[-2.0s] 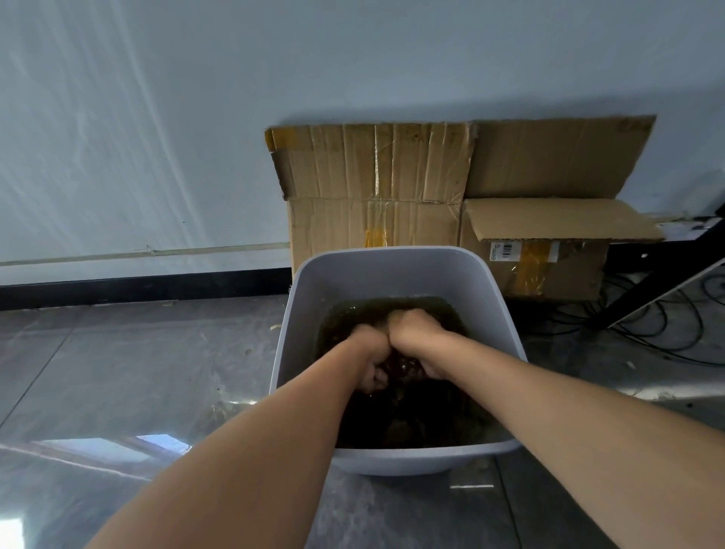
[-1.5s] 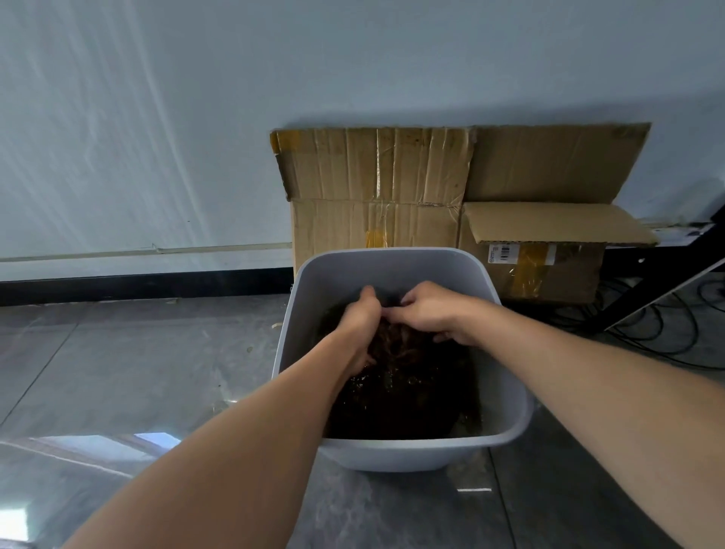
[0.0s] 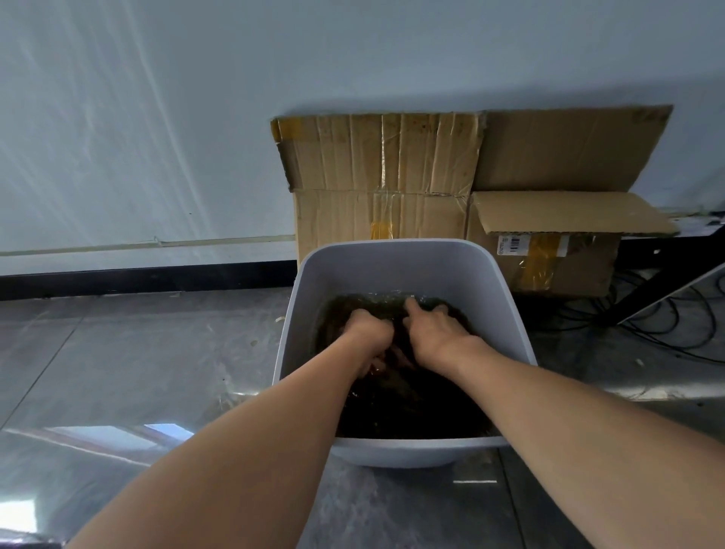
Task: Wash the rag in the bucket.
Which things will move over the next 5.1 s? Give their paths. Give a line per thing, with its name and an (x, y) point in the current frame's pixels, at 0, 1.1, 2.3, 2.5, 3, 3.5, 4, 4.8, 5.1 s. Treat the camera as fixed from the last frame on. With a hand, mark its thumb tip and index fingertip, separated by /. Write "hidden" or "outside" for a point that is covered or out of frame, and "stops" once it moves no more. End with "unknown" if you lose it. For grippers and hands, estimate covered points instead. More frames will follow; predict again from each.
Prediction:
brown rag: (393, 358) (400, 330) (393, 338) (399, 345) (389, 352) (398, 352) (404, 344) (403, 357) (405, 337)
left hand: (388, 322)/(386, 339) (366, 279)/(373, 296) (412, 300)/(416, 317) (401, 325)/(392, 322) (397, 317)/(404, 330) (390, 339)/(385, 347) (394, 331)/(404, 341) (394, 351)/(390, 374) (429, 332)/(436, 327)
right hand: (410, 328)/(409, 311) (398, 286)/(392, 299) (411, 283)/(407, 295) (411, 331)/(409, 324) (398, 304)/(396, 320) (408, 352)/(415, 338) (439, 331)/(431, 301) (414, 341)/(415, 348) (402, 294)/(383, 321)

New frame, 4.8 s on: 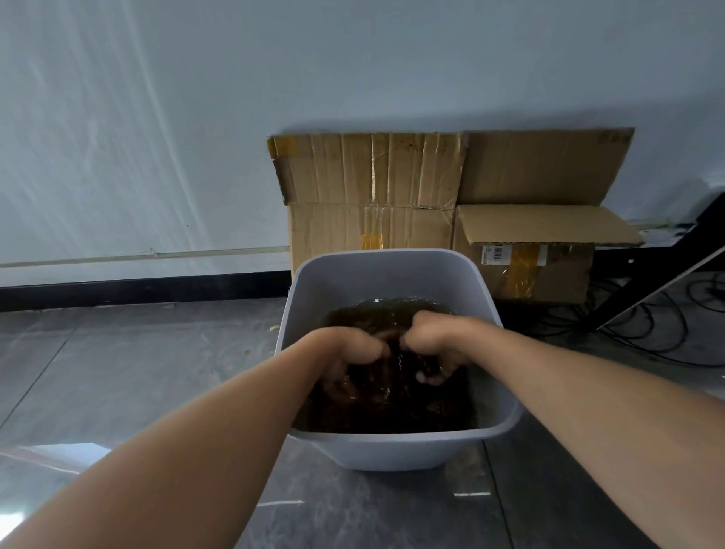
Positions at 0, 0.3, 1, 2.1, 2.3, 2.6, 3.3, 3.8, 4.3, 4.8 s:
brown rag: (394, 362) (395, 341) (390, 323) (392, 315) (402, 320) (395, 315) (396, 304) (388, 296) (396, 306) (387, 300)
left hand: (385, 356)/(381, 378) (418, 336)/(424, 332) (382, 338)/(387, 340) (380, 327)/(378, 336) (390, 304)/(384, 302) (384, 310)/(384, 311) (387, 292)/(381, 291) (372, 285)/(373, 292) (380, 335)/(392, 335) (384, 311)/(398, 303)
right hand: (404, 347)/(405, 353) (392, 301)/(374, 327) (393, 343)/(389, 344) (383, 344)/(389, 335) (383, 323)/(370, 324) (382, 342)/(390, 353) (376, 332)/(372, 325) (378, 318)/(400, 327) (402, 277)/(401, 283) (405, 290)/(394, 273)

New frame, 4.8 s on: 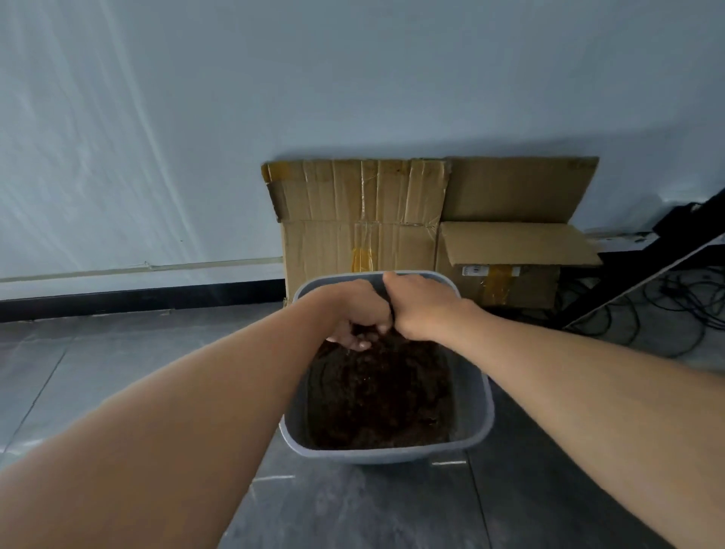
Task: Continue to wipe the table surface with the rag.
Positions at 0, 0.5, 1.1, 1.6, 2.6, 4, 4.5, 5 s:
left hand: (377, 333)/(389, 324) outside unknown

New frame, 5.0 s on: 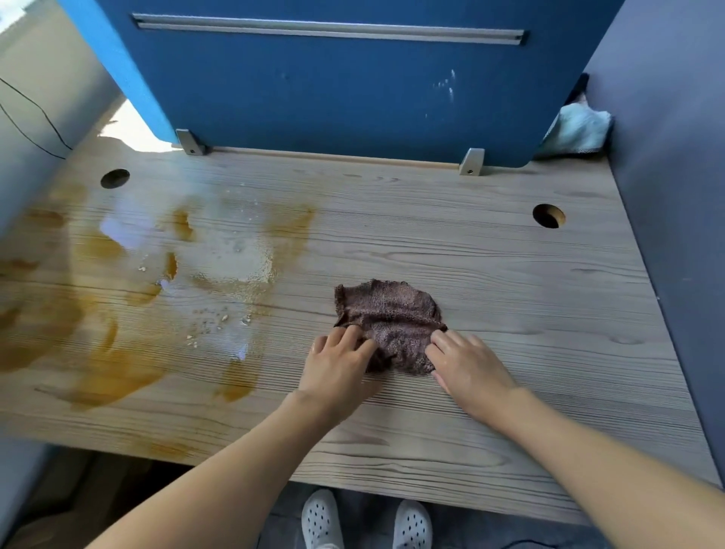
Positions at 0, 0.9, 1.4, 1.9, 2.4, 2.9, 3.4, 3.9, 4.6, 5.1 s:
brown rag: (390, 324) (415, 265) (428, 289) (425, 329) (418, 329) (378, 354) (309, 405) (276, 418) (257, 343) (256, 326)
left hand: (383, 381)/(376, 339) (356, 243)/(371, 248) (373, 303)/(378, 306) (368, 311)/(367, 317) (396, 354)/(423, 329) (385, 383)/(391, 346) (334, 417)/(341, 363) (305, 427)/(314, 381) (275, 336)/(275, 300) (279, 318)/(276, 283)
right hand: (447, 393)/(441, 372) (495, 219)/(480, 222) (498, 292)/(486, 298) (491, 315)/(480, 307) (470, 372)/(489, 341) (432, 400)/(430, 375) (350, 394)/(359, 362) (340, 394)/(352, 356) (335, 372)/(345, 344) (346, 334)/(355, 301)

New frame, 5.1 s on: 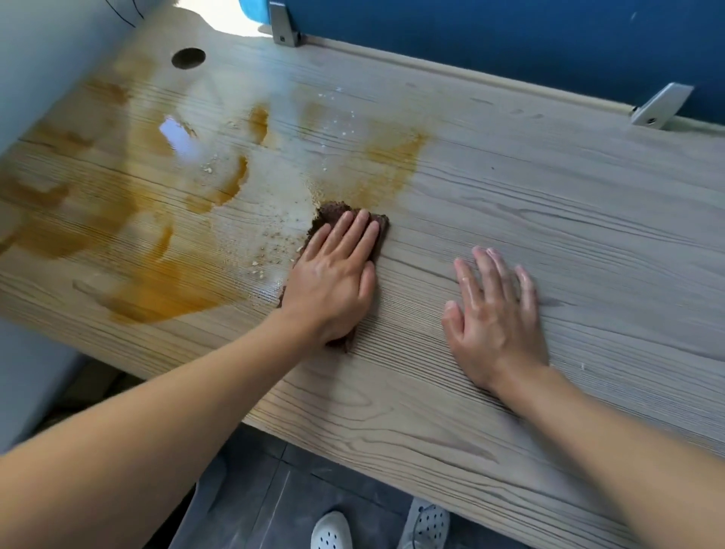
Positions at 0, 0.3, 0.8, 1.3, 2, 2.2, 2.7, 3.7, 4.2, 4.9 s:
brown rag: (338, 267) (352, 278) (359, 236) (359, 221) (394, 269) (379, 190) (387, 192) (391, 167) (407, 169) (434, 139)
left hand: (370, 263)/(370, 219) (378, 276)/(397, 238) (383, 231)/(389, 191) (385, 216)/(389, 178) (414, 283)/(444, 247) (401, 185)/(408, 152) (412, 184)/(418, 152) (418, 162)/(424, 131) (434, 167)/(444, 136) (463, 130)/(469, 104)
right hand: (453, 302)/(465, 262) (453, 304)/(463, 266) (452, 304)/(465, 266) (467, 240)/(477, 211) (466, 245)/(476, 215) (466, 246)/(475, 218) (467, 248)/(476, 217) (477, 201)/(486, 181) (478, 201)/(505, 167) (500, 180)/(530, 150)

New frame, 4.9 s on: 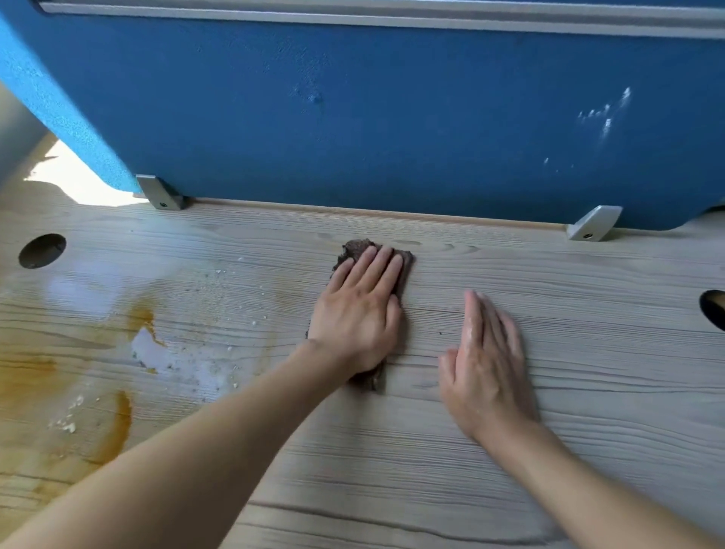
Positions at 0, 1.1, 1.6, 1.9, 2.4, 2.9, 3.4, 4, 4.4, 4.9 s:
brown rag: (365, 306) (374, 314) (341, 317) (315, 339) (311, 344) (293, 303) (282, 295) (282, 325) (261, 325) (266, 359)
left hand: (395, 298)/(395, 254) (401, 320)/(425, 282) (364, 316)/(378, 272) (344, 353)/(363, 301) (332, 355)/(357, 308) (313, 303)/(325, 258) (303, 291)/(304, 248) (311, 321)/(309, 271) (288, 317)/(283, 271) (299, 356)/(297, 304)
right hand: (452, 348)/(475, 298) (432, 349)/(438, 309) (429, 348)/(437, 308) (378, 355)/(389, 308) (376, 354)/(389, 305) (398, 339)/(382, 306) (375, 354)/(382, 305) (375, 357)/(382, 307) (375, 357)/(380, 312) (360, 429)/(363, 365)

